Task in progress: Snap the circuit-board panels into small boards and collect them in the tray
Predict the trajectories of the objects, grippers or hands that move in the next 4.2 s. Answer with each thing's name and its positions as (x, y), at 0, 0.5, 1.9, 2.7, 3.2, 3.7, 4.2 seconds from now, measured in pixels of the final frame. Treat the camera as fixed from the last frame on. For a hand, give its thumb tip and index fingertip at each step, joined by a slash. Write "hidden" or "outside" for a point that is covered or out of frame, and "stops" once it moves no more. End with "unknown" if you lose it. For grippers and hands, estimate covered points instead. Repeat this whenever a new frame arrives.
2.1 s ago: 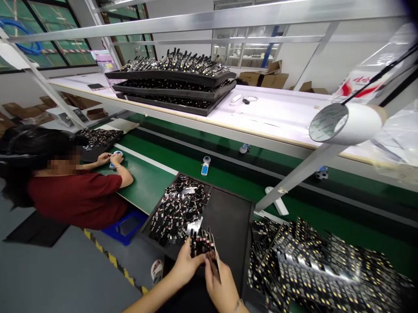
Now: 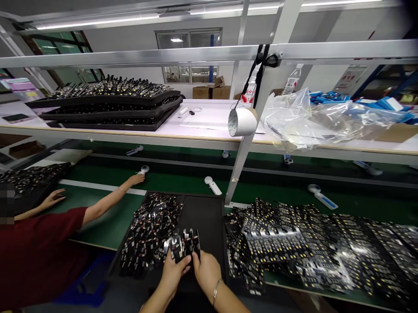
black circuit-board panel: (184, 245) (192, 241) hidden hidden hidden hidden hidden
black circuit-board panel: hidden hidden (199, 259) (196, 257) (190, 258) (186, 256) (186, 254)
left hand: (191, 254)/(182, 246) (183, 251)/(176, 238) (173, 265)/(170, 251) (174, 259)/(177, 253) (179, 266)/(181, 256) (189, 266)/(184, 263) (193, 269)/(188, 263)
right hand: (196, 253)/(196, 260) (220, 254)/(224, 256) (214, 268)/(215, 265) (206, 266)/(205, 264) (198, 269)/(194, 273) (196, 274)/(193, 279) (198, 268)/(199, 277)

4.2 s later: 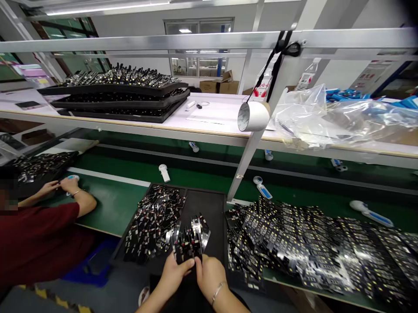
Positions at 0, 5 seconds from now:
left hand: (195, 259)/(189, 253) (174, 255)/(178, 229)
right hand: (199, 258)/(200, 266) (182, 255)/(195, 240)

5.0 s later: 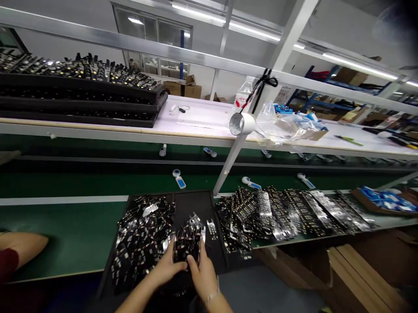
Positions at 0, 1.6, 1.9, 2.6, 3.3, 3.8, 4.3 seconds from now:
black circuit-board panel: hidden (206, 253) (202, 256) (197, 256) (195, 255) (191, 247) hidden
left hand: (185, 261)/(179, 236) (185, 275)/(182, 257) (178, 272)/(172, 255) (181, 265)/(177, 251) (194, 270)/(188, 255) (197, 263)/(190, 253) unknown
right hand: (192, 258)/(200, 240) (234, 240)/(232, 222) (223, 254)/(225, 241) (213, 263)/(214, 247) (206, 256)/(206, 242) (202, 255)/(198, 247) (223, 225)/(226, 212)

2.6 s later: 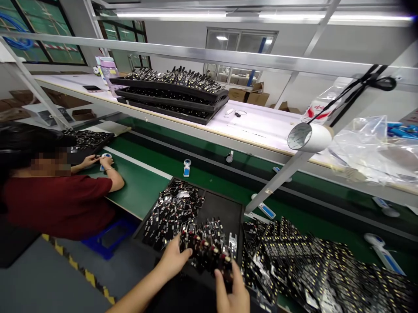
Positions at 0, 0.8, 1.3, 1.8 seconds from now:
black circuit-board panel: (207, 252) (205, 250) (204, 241) hidden
left hand: (190, 250)/(192, 236) (199, 261)/(199, 246) (204, 259)/(202, 247) unknown
right hand: (219, 269)/(226, 256) (214, 258)/(220, 247) (212, 256)/(211, 247) (244, 243)/(253, 233)

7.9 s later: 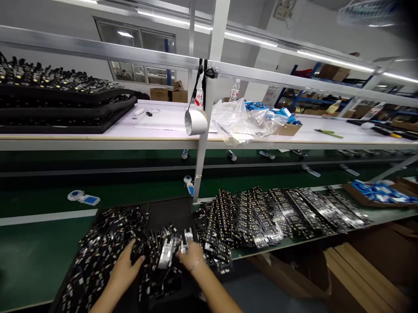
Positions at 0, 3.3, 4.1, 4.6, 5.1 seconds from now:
black circuit-board panel: hidden (151, 269) (160, 271) (158, 246) hidden
left hand: (143, 255)/(136, 240) (141, 281)/(145, 278) (161, 281)/(160, 263) (155, 265)/(145, 238) (142, 296)/(141, 280)
right hand: (179, 254)/(184, 245) (151, 273)/(157, 281) (166, 280)/(164, 280) (169, 257)/(171, 238) (223, 228)/(233, 220)

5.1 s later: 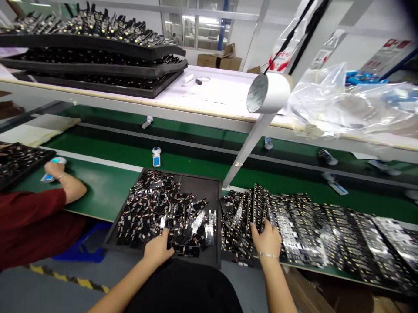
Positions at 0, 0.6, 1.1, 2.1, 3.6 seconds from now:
black circuit-board panel: hidden hidden hidden (204, 242) (190, 233)
left hand: (170, 246)/(169, 233) (162, 240)/(162, 230) (161, 243)/(161, 234) (177, 241)/(178, 220) (180, 231)/(178, 217)
right hand: (253, 223)/(266, 219) (281, 231)/(288, 230) unknown

